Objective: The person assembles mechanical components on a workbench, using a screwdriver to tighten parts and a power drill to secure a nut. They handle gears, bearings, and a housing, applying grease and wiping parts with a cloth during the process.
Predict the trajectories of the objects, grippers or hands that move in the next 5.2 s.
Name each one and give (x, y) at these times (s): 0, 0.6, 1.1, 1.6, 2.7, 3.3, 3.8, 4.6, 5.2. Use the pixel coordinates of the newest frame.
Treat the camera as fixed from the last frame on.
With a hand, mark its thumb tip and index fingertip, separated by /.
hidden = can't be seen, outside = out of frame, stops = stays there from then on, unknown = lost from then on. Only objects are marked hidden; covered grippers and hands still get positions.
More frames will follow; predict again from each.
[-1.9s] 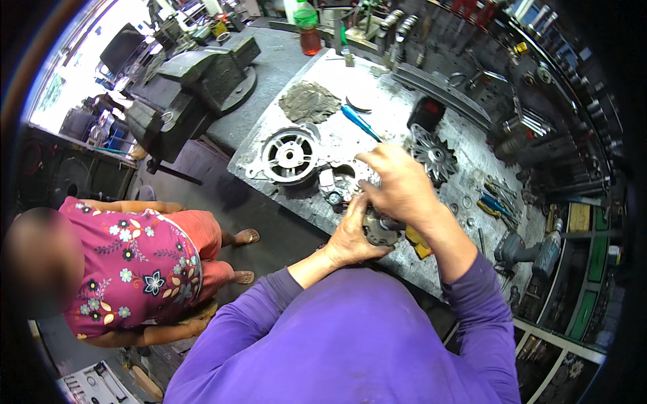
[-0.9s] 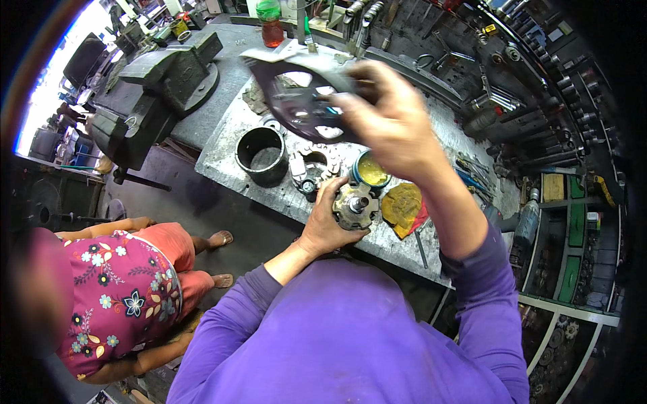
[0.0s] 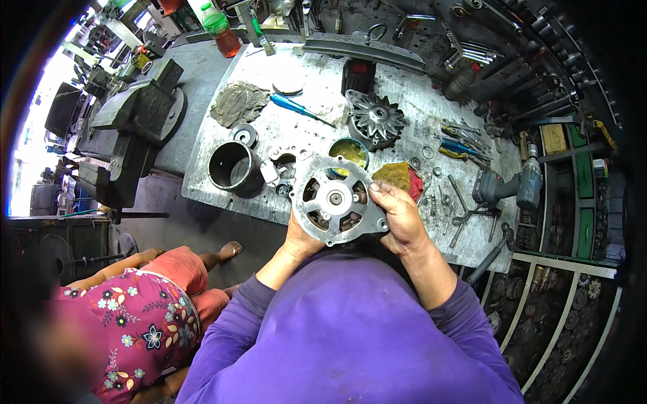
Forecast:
silver alternator front housing: (336, 199) (341, 207) (329, 213) (325, 216) (399, 211) (389, 217) (387, 214) (367, 221) (378, 216)
alternator rotor with shaft: (335, 201) (340, 209) (322, 214) (318, 218) (393, 212) (381, 218) (377, 217) (355, 224) (370, 219)
small shiny spacer bushing: (428, 153) (428, 153) (428, 153) (428, 153) (428, 153) (428, 153) (428, 153) (428, 153) (429, 210)
left hand: (351, 221)/(340, 188) (330, 209)/(331, 191) (308, 201)/(313, 188) (310, 198)/(317, 189) (394, 200)/(388, 195) (386, 203)/(379, 194) (379, 205)/(374, 195) (351, 195)/(355, 202) (361, 192)/(364, 199)
right hand: (372, 186)/(358, 183) (368, 202)/(362, 196) (340, 213)/(337, 188) (332, 214)/(336, 187) (406, 208)/(404, 189) (396, 214)/(400, 191) (394, 215)/(395, 192) (445, 206)/(449, 200) (434, 220)/(432, 198)

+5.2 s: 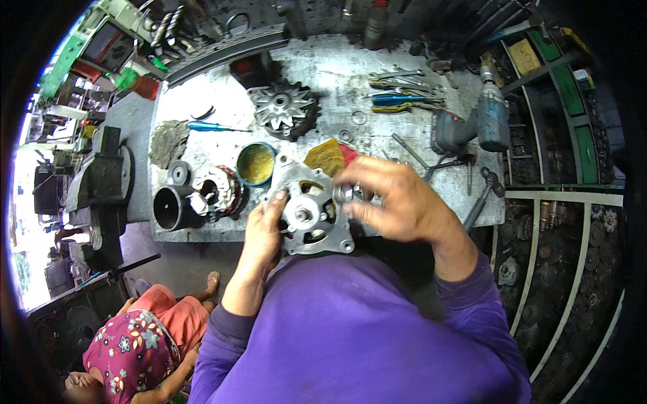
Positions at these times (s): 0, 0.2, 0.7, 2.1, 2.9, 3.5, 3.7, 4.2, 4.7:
silver alternator front housing: (305, 211) (291, 182) (296, 185) (315, 207) (302, 165) (289, 173) (285, 177) (279, 170) (332, 231)
alternator rotor with shaft: (301, 215) (303, 215) (308, 214) (317, 214) (320, 206) hidden hidden hidden (299, 209)
silver bladed cooling fan: (283, 104) (283, 104) (283, 104) (283, 104) (294, 214) (299, 218) (292, 220) (292, 204) (302, 207)
small shiny spacer bushing: (346, 193) (333, 200) (303, 216) (315, 215) hidden hidden hidden hidden hidden
left hand: (279, 193)/(292, 195) (282, 192)/(293, 197) (287, 192)/(296, 193) (290, 194)/(302, 197) (269, 185)/(295, 183) (284, 209)/(299, 188) (283, 212)/(292, 192) (290, 218)/(290, 191) (290, 218)/(289, 188)
right hand: (353, 203)/(346, 178) (310, 230)/(298, 203) (308, 230)/(304, 201) (280, 131)/(286, 80) (305, 256)/(298, 179) (306, 263)/(294, 185) (302, 267)/(289, 190) (281, 259)/(307, 181) (410, 170)/(410, 157)

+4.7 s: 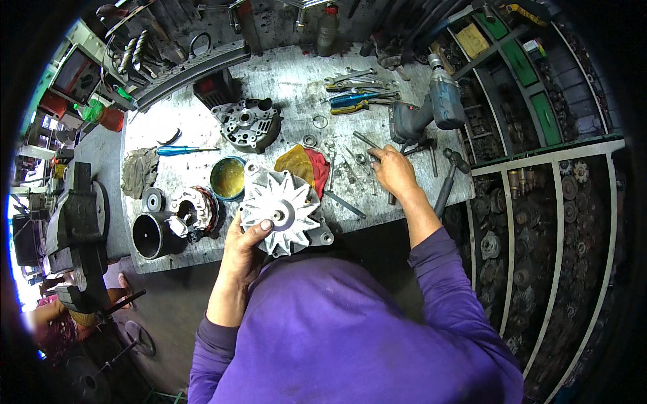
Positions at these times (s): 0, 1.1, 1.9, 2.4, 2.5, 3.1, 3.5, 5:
silver alternator front housing: (311, 230) (260, 182) (268, 175) (260, 182) (263, 178) (276, 171) (287, 167) (264, 180)
alternator rotor with shaft: (277, 215) (279, 209) (293, 205) (295, 201) (299, 196) (314, 195) hidden (294, 211)
silver bladed cooling fan: (279, 213) (280, 209) (285, 209) (284, 209) (287, 204) (299, 202) (295, 208) (282, 213)
dark metal spacer ring: hidden (376, 165) (283, 211) (283, 207) (285, 204) (297, 202) (294, 207) (289, 212)
left hand: (269, 223)/(263, 197) (270, 221)/(266, 198) (280, 216)/(273, 192) (299, 240)/(291, 199) (306, 229)/(299, 197) (313, 225)/(307, 198) (307, 229)/(303, 199) (250, 228)/(255, 194)
right hand: (375, 164)/(373, 152) (374, 171)/(379, 159) (293, 203)/(285, 179) (293, 219)/(286, 196) (294, 217)/(288, 195) (306, 215)/(301, 193) (303, 221)/(294, 201) (288, 225)/(294, 207)

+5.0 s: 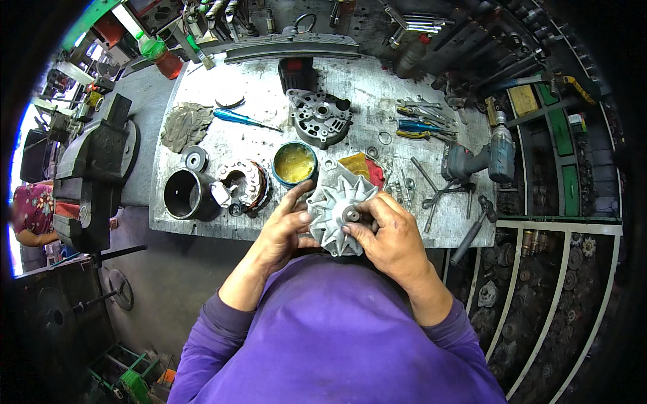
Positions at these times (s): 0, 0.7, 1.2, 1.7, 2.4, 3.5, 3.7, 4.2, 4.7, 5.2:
silver alternator front housing: (332, 177) (320, 191) (334, 183) (364, 230) (354, 226) (326, 169) (326, 171) (328, 176) (327, 178) (322, 177)
alternator rotor with shaft: (352, 214) (340, 232) (356, 224) hidden hidden (349, 202) (345, 201) (346, 206) (348, 211) (344, 211)
silver bladed cooling fan: (340, 213) (340, 229) (352, 222) (376, 233) hidden (347, 205) (344, 204) (332, 226) (322, 230) (315, 214)
dark round belt pulley: (194, 159) (194, 159) (194, 159) (192, 159) (199, 153) (404, 169) (419, 190) (368, 215) (350, 215) (349, 215)
dark metal spacer ring: (352, 214) (340, 232) (356, 224) hidden hidden (349, 203) (344, 202) hidden hidden hidden
left hand: (310, 218)/(312, 186) (327, 218)/(312, 202) (340, 213)/(327, 193) (348, 204)/(340, 188) (347, 197)/(335, 181) (332, 192)/(330, 181) (330, 192)/(327, 180) (327, 195)/(321, 183) (313, 187)/(325, 184) (338, 241)/(335, 194)
right hand: (347, 226)/(357, 211) (356, 184)/(351, 172) (324, 139)/(318, 119) (214, 161)/(183, 164) (222, 147)/(190, 147) (437, 203)/(385, 128) (443, 224)/(405, 151) (364, 247)/(369, 180) (342, 248)/(350, 185) (345, 250)/(351, 186)

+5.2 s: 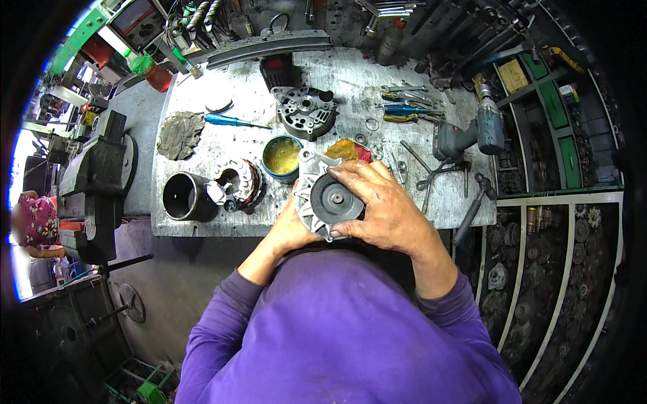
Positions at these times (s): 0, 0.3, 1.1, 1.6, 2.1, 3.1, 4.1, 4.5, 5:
silver alternator front housing: (311, 167) (299, 173) (289, 175) (314, 168) (321, 166) (320, 170) (318, 169) (319, 169) (347, 208)
alternator rotor with shaft: (337, 198) (335, 194) (308, 204) hidden hidden hidden hidden hidden hidden
silver bladed cooling fan: (308, 204) (303, 196) (331, 212) (317, 201) (323, 202) (319, 205) (319, 202) (319, 204) (358, 221)
dark round belt pulley: (337, 198) (345, 193) (313, 203) (340, 197) (338, 197) (346, 202) (339, 199) (338, 201) (372, 234)
steel pulley nut: (402, 166) (402, 166) (399, 164) (348, 197) (349, 194) (347, 200) (344, 200) (343, 199) hidden
left hand: (333, 229)/(326, 182) (342, 216)/(337, 191) (319, 224)/(321, 211) (349, 214)/(345, 184) (349, 218)/(345, 184) (348, 218)/(345, 184) (348, 216)/(346, 193) (345, 221)/(344, 194) (322, 216)/(347, 186)
right hand: (337, 234)/(336, 170) (322, 224)/(353, 167) (399, 169)/(401, 158) (358, 205)/(346, 187) (348, 217)/(361, 182) (365, 183)/(357, 168) (358, 206)/(349, 195) (340, 212)/(352, 173) (368, 255)/(383, 220)

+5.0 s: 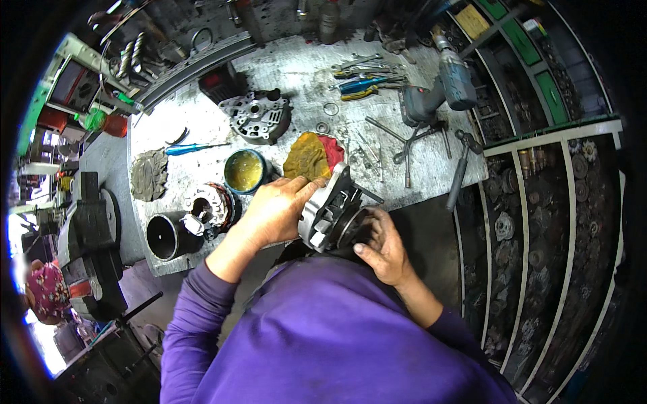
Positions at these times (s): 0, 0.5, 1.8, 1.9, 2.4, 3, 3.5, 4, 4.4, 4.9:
silver alternator front housing: (323, 205) (311, 193) (315, 193) (314, 191) (325, 183) (324, 177) stops
silver bladed cooling fan: (339, 215) (324, 204) (328, 204) (327, 202) (327, 202) (321, 199) stops
dark round belt pulley: (353, 227) (332, 219) (337, 215) (336, 214) (335, 211) (330, 206) stops
blue cordless impact wrench: (445, 89) (445, 89) (545, 191) (518, 226) (379, 251) (363, 239) (359, 238) stops
left hand: (301, 219)/(318, 182) (288, 193)/(318, 168) (296, 218)/(304, 182) (298, 215)/(304, 180) (341, 183)/(334, 158) (332, 188)/(326, 157) stops
right hand: (356, 248)/(364, 207) (353, 235)/(351, 208) (537, 194)/(547, 165) (505, 236)/(519, 203) (368, 266)/(374, 255) (353, 256)/(360, 236) (340, 254)/(343, 250) (345, 251)/(346, 247) stops

